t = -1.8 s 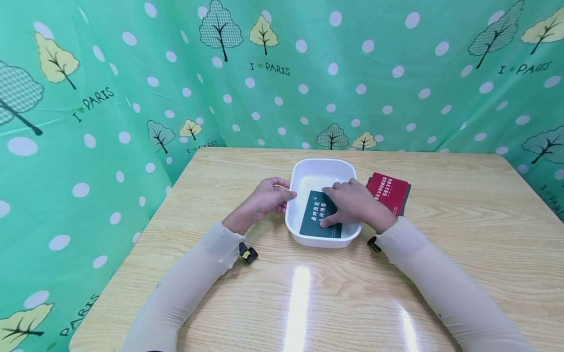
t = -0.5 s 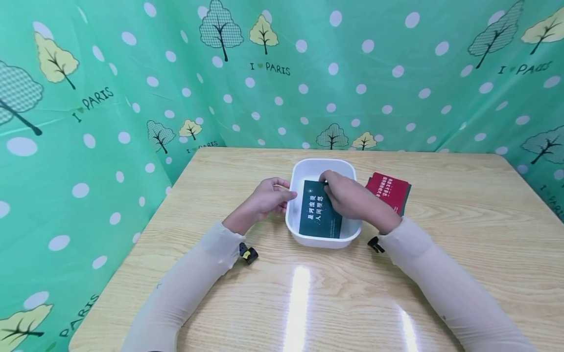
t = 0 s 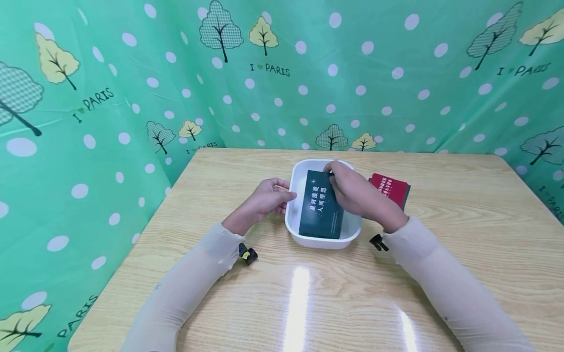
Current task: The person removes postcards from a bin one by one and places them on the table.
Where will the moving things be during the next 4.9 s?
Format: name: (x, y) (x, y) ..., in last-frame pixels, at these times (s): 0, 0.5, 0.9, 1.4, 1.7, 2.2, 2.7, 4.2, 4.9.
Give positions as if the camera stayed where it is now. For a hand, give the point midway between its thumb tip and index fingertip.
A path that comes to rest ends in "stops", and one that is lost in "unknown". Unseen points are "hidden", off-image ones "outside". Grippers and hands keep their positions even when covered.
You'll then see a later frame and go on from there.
dark green postcard with two columns of bold white characters: (322, 203) (336, 186) (351, 172) (373, 162) (387, 159) (391, 170) (387, 187) (384, 199) (387, 199)
right hand: (324, 177) (340, 156) (361, 141) (392, 129) (410, 127) (412, 141) (399, 158) (382, 180) (363, 163)

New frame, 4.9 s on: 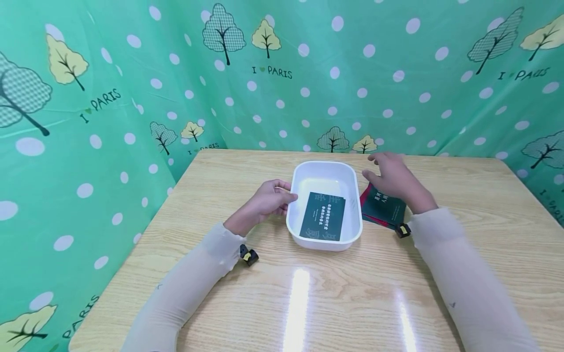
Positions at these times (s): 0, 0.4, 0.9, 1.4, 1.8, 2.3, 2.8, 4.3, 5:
dark green postcard with small white text and corner ornaments: (323, 216) (323, 216) (323, 216) (322, 216) (322, 217) (322, 217) (322, 217) (322, 209) (329, 188)
right hand: (364, 165) (340, 171) (323, 192) (319, 208) (321, 212) (320, 213) (321, 214) (322, 184) (337, 160)

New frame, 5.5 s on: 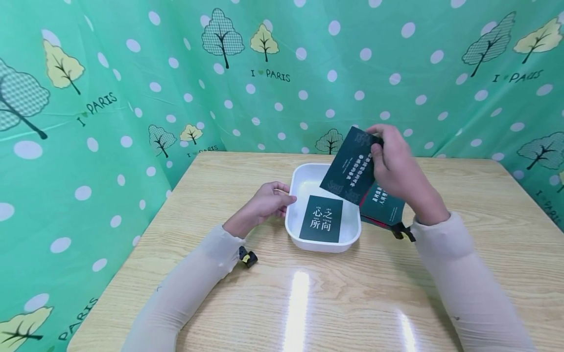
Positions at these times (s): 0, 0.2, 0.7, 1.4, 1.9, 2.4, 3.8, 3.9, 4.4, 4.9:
dark green postcard with small white text and corner ornaments: hidden (367, 158) (387, 156) (385, 182) (382, 194) stops
right hand: (370, 135) (388, 128) (410, 127) (398, 153) (390, 173) (387, 180) (361, 166) (355, 166) (325, 185) (318, 201)

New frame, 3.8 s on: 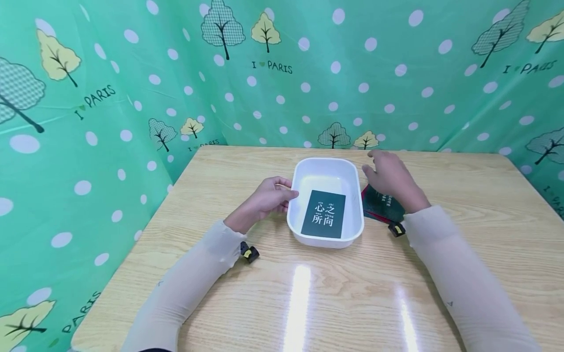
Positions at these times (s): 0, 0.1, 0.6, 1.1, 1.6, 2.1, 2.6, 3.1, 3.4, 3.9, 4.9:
dark green postcard with four large white characters: (324, 214) (324, 214) (324, 214) (324, 214) (324, 214) (325, 216) (324, 213) (325, 210) (326, 206) (328, 194) (390, 146)
right hand: (364, 161) (358, 161) (328, 181) (321, 197) (322, 205) (322, 208) (321, 206) (323, 198) (324, 189) (331, 170) (414, 118)

